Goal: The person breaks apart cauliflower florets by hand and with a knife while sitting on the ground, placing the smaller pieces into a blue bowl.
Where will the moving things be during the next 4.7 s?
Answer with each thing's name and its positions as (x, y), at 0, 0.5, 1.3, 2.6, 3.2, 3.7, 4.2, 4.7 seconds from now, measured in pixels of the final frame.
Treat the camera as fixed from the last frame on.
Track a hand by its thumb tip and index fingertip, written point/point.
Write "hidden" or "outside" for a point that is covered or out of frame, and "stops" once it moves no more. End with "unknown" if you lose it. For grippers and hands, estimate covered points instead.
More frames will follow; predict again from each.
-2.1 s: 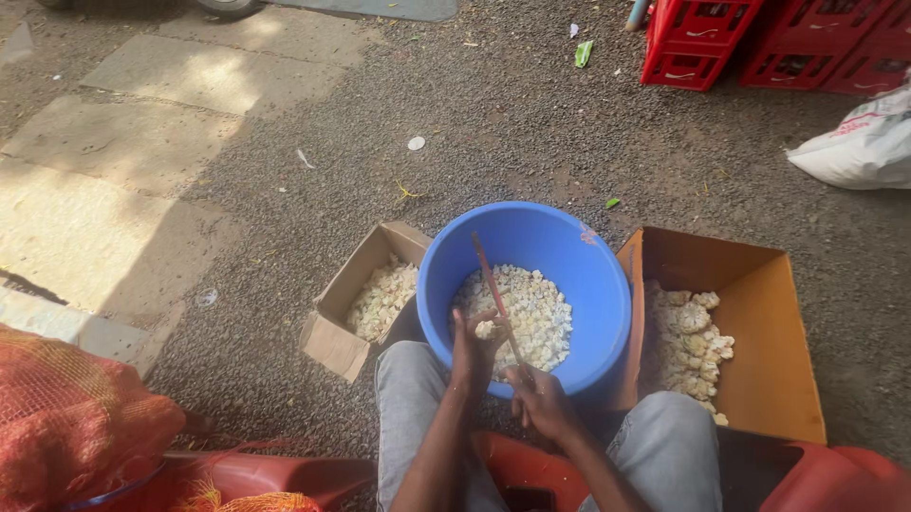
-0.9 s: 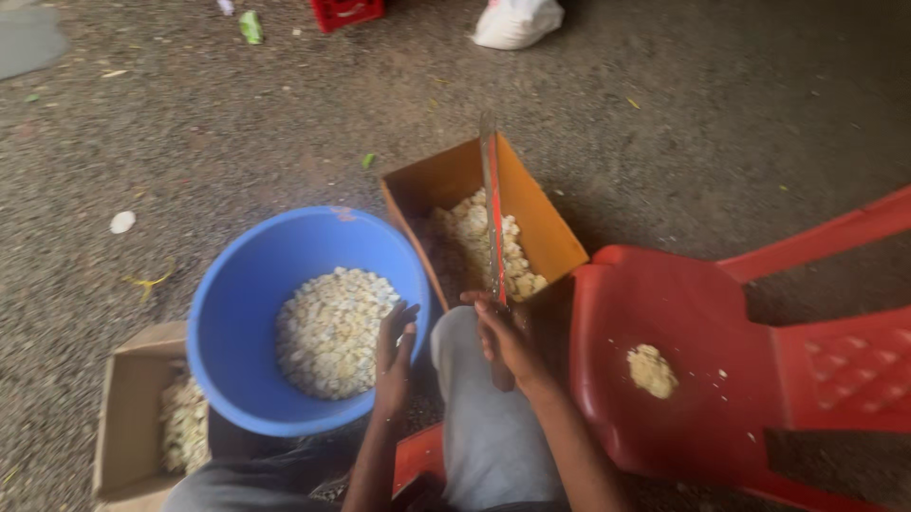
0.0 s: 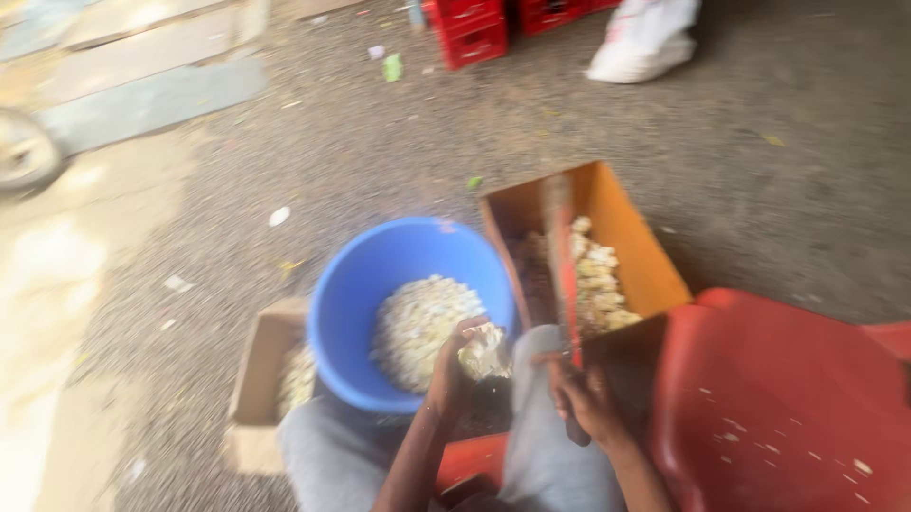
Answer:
long red-edged knife: (567, 302) (391, 333) (438, 289) (403, 320) (387, 319) (421, 285) (459, 279) (423, 292)
large cauliflower chunk: (484, 353) (382, 352) (405, 349) (382, 345) (379, 350) (384, 351) (398, 345) (370, 335)
left hand: (469, 330)/(492, 323) (404, 344)/(414, 340) (428, 344)/(434, 336) (387, 335)/(401, 330) (401, 339)/(402, 331) (410, 343)/(408, 335) (425, 342)/(428, 333) (407, 335)/(406, 325)
right hand: (556, 364)/(537, 365) (440, 386)/(455, 388) (444, 337)/(445, 346) (427, 376)/(440, 385) (412, 379)/(425, 382) (431, 348)/(435, 348) (445, 329)/(444, 332) (437, 349)/(440, 353)

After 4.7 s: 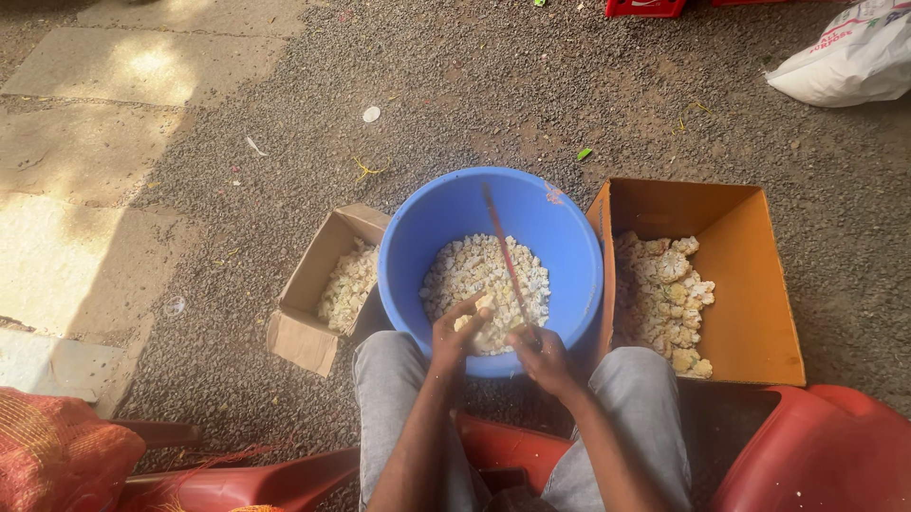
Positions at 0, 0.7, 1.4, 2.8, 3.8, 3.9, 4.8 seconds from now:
long red-edged knife: (511, 270) (485, 285) (527, 269) (490, 282) (444, 305) (496, 294) (508, 273)
large cauliflower chunk: (478, 316) (483, 340) (510, 325) (463, 330) (470, 334) (465, 330) (492, 319)
left hand: (486, 313)/(483, 300) (489, 324)/(497, 315) (471, 294)/(492, 290) (459, 326)/(456, 305) (453, 313)/(474, 309) (451, 306)/(467, 307) (487, 320)/(481, 305)
right hand: (509, 336)/(507, 339) (499, 357)/(501, 366) (499, 336)/(510, 314) (493, 354)/(493, 346) (484, 370)/(501, 381) (490, 359)/(506, 370) (507, 322)/(508, 340)

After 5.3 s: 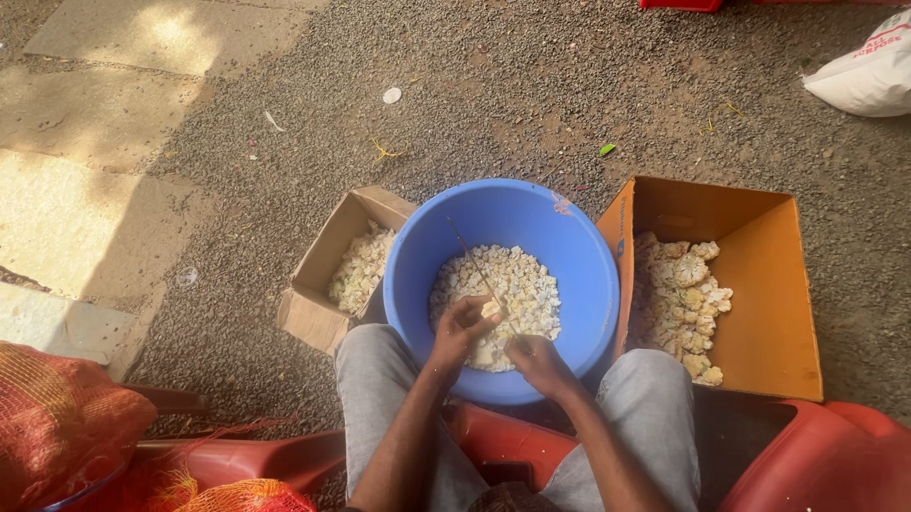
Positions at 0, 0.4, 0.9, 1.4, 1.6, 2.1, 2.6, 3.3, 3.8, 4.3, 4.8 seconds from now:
long red-edged knife: (487, 284) (468, 288) (501, 293) (476, 290) (522, 286) (499, 277) (486, 277) (468, 278) (544, 289) (530, 285) (476, 302)
large cauliflower chunk: (491, 313) (484, 320) (485, 328) (485, 325) (487, 346) (490, 345) (490, 373) (488, 372) (510, 324) (496, 323) (466, 314)
left hand: (498, 318)/(491, 302) (497, 321)/(488, 307) (485, 310)/(485, 309) (493, 316)/(493, 307) (479, 305)/(490, 303) (449, 299)/(466, 300) (443, 291)/(473, 288) (474, 298)/(487, 294) (489, 308)/(474, 286) (488, 307)/(491, 304) (442, 294)/(463, 300)
right hand: (507, 345)/(516, 364) (497, 347)/(501, 356) (500, 349)/(513, 362) (499, 347)/(504, 363) (505, 334)/(510, 350) (475, 362)/(487, 328) (482, 389)/(484, 364) (486, 377)/(483, 357) (504, 343)/(513, 319) (519, 317)/(511, 317) (489, 355)/(485, 367)

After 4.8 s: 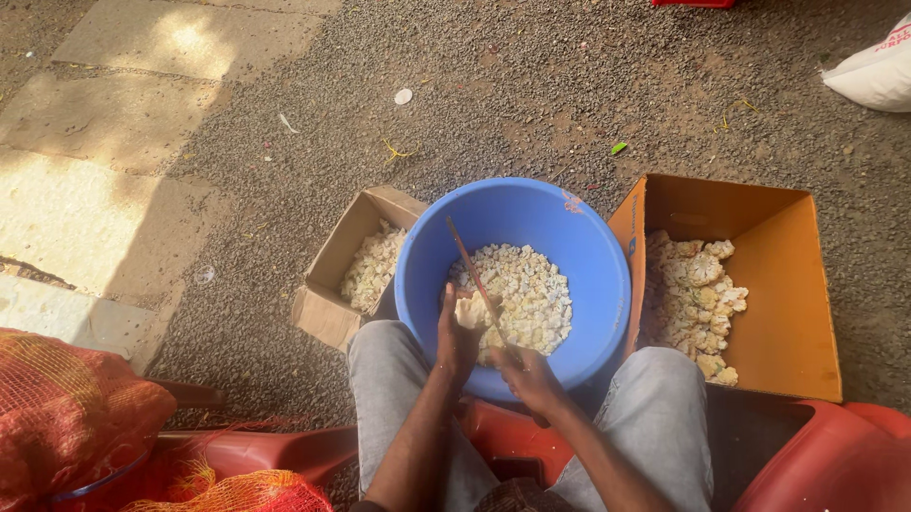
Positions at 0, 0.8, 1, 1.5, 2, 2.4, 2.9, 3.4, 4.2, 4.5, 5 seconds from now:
long red-edged knife: (484, 299) (512, 285) (550, 278) (554, 280) (496, 283) (486, 286) (534, 272) (548, 275) (559, 284) stops
large cauliflower chunk: (474, 310) (481, 312) (506, 311) (492, 313) (490, 307) (485, 308) (494, 309) (508, 311) (502, 319) (502, 317) (499, 311)
left hand: (449, 290)/(471, 296) (477, 295)/(486, 291) (494, 306)/(505, 297) (497, 310)/(493, 294) (501, 314)/(490, 296) (500, 310)/(495, 293) (499, 309)/(499, 295) (503, 314)/(511, 299) (504, 311)/(510, 308) (499, 311)/(508, 306) (499, 308)/(505, 301)
right hand: (497, 351)/(493, 363) (498, 345)/(507, 344) (526, 319)/(526, 311) (533, 316)/(530, 312) (506, 344)/(503, 356) (500, 343)/(498, 355) (509, 333)/(516, 324) (530, 321)/(527, 313) (543, 305)/(536, 321) (548, 302)/(541, 318) (530, 309)/(535, 306)

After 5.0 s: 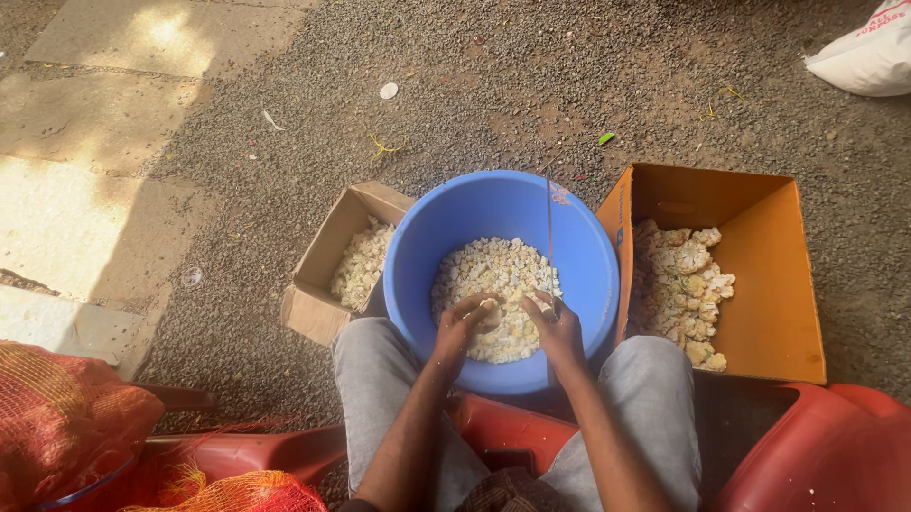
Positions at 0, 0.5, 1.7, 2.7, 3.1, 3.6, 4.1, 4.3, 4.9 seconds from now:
long red-edged knife: (551, 273) (548, 270) (504, 288) (513, 275) (489, 283) (487, 281) (494, 281) stops
large cauliflower chunk: (490, 307) (513, 315) (494, 314) (479, 303) (484, 301) (489, 306) (486, 305) (479, 330) (472, 320)
left hand: (490, 304)/(496, 298) (510, 312)/(505, 301) (497, 315)/(502, 301) (476, 302)/(473, 293) (482, 302)/(476, 299) (492, 308)/(499, 296) (492, 304)/(500, 308) (465, 292)/(493, 300) (453, 292)/(476, 296)
right hand: (521, 305)/(525, 301) (529, 316)/(529, 313) (499, 331)/(497, 346) (508, 326)/(511, 340) (500, 336)/(501, 351) (496, 333)/(505, 352) (496, 330)/(494, 347) (499, 324)/(495, 336) (491, 330)/(490, 349)

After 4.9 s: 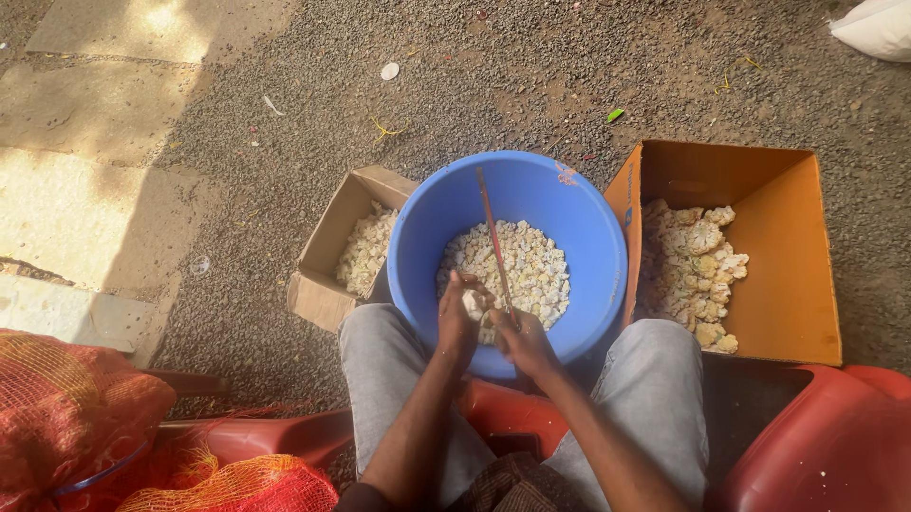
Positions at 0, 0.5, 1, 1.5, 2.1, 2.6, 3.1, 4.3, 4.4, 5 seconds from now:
long red-edged knife: (500, 263) (464, 271) (500, 259) (375, 131) (562, 266) (519, 242) (490, 261) (592, 235) (675, 232) outside
large cauliflower chunk: (474, 303) (480, 303) (487, 304) (454, 275) (479, 282) (502, 289) (495, 281) hidden hidden hidden
left hand: (454, 274)/(479, 278) (496, 302)/(495, 283) (475, 279)/(491, 273) (460, 276)/(460, 268) (509, 293)/(497, 273) (505, 294)/(504, 276) (501, 290)/(494, 277) (532, 275)/(526, 254) (582, 269)/(581, 249) (637, 306)/(628, 294)
right hand: (494, 313)/(493, 332) (480, 332)/(486, 353) (489, 320)/(488, 305) (404, 221)/(418, 198) (532, 309)/(537, 296) (512, 299)/(519, 287) (506, 322)/(503, 331) (578, 284)/(562, 271) (643, 277)/(624, 261) (894, 287)/(855, 268)

